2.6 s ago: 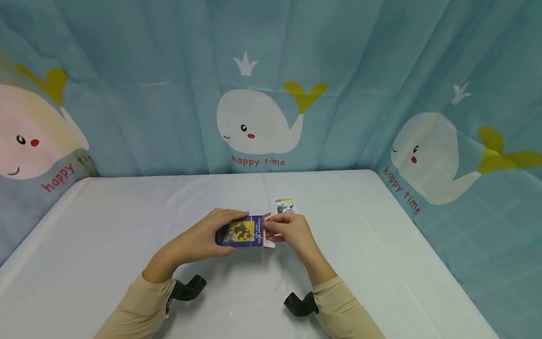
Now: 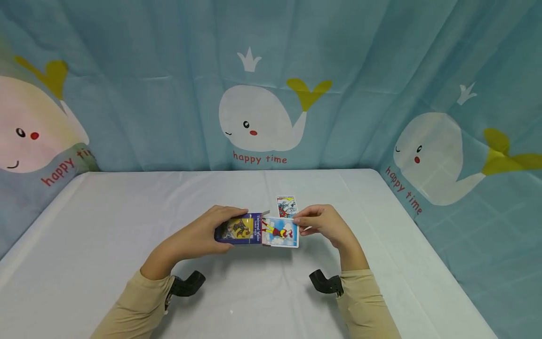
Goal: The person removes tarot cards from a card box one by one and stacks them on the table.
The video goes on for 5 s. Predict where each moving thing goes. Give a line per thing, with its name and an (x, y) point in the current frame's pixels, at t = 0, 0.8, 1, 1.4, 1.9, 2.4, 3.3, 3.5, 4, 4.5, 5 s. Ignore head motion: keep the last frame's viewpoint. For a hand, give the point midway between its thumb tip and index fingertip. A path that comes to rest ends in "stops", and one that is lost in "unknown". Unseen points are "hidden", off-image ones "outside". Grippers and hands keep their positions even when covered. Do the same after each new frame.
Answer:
blue tarot card with red and yellow figure: (279, 233) (282, 229) (282, 229) (281, 233) (285, 227) (289, 214) (290, 205) stops
right hand: (289, 222) (295, 219) (297, 221) (296, 232) (301, 232) (305, 227) (298, 220) (295, 219) stops

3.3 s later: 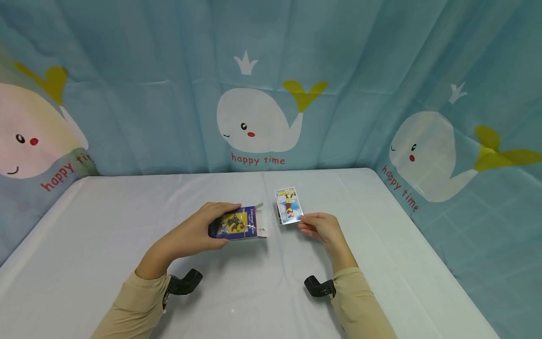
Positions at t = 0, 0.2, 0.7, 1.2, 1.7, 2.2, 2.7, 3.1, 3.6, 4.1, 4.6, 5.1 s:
right hand: (296, 219) (294, 219) (293, 219) (292, 220) (291, 221) (293, 222) (294, 222) (292, 223) (291, 223) (292, 207) (286, 211) (287, 212)

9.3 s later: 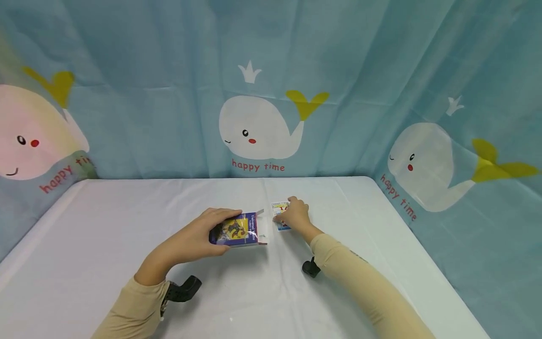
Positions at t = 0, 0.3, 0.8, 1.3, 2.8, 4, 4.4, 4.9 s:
right hand: (276, 210) (275, 212) (276, 211) (282, 210) (266, 227) (261, 233) (261, 234) (268, 231)

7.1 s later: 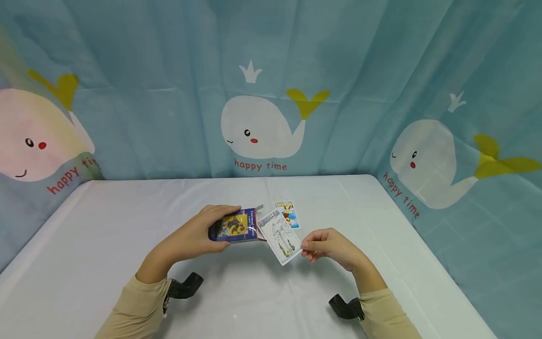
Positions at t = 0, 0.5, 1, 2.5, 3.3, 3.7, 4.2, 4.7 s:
white tarot card with line drawing: (280, 236) (278, 233) (290, 215) (287, 211) stops
right hand: (296, 252) (294, 249) (302, 235) (293, 222) (293, 226) stops

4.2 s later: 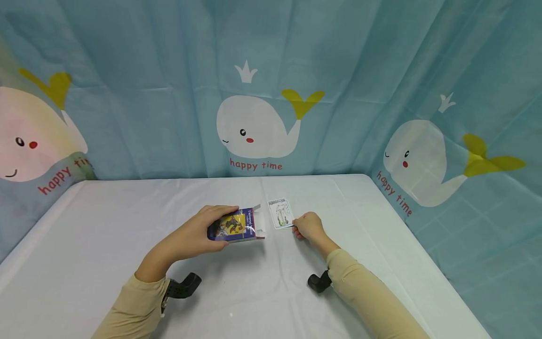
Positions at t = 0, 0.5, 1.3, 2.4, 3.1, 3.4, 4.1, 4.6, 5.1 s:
right hand: (289, 226) (290, 226) (291, 229) (283, 212) (285, 212) (283, 217) (275, 210) (274, 215) (272, 216)

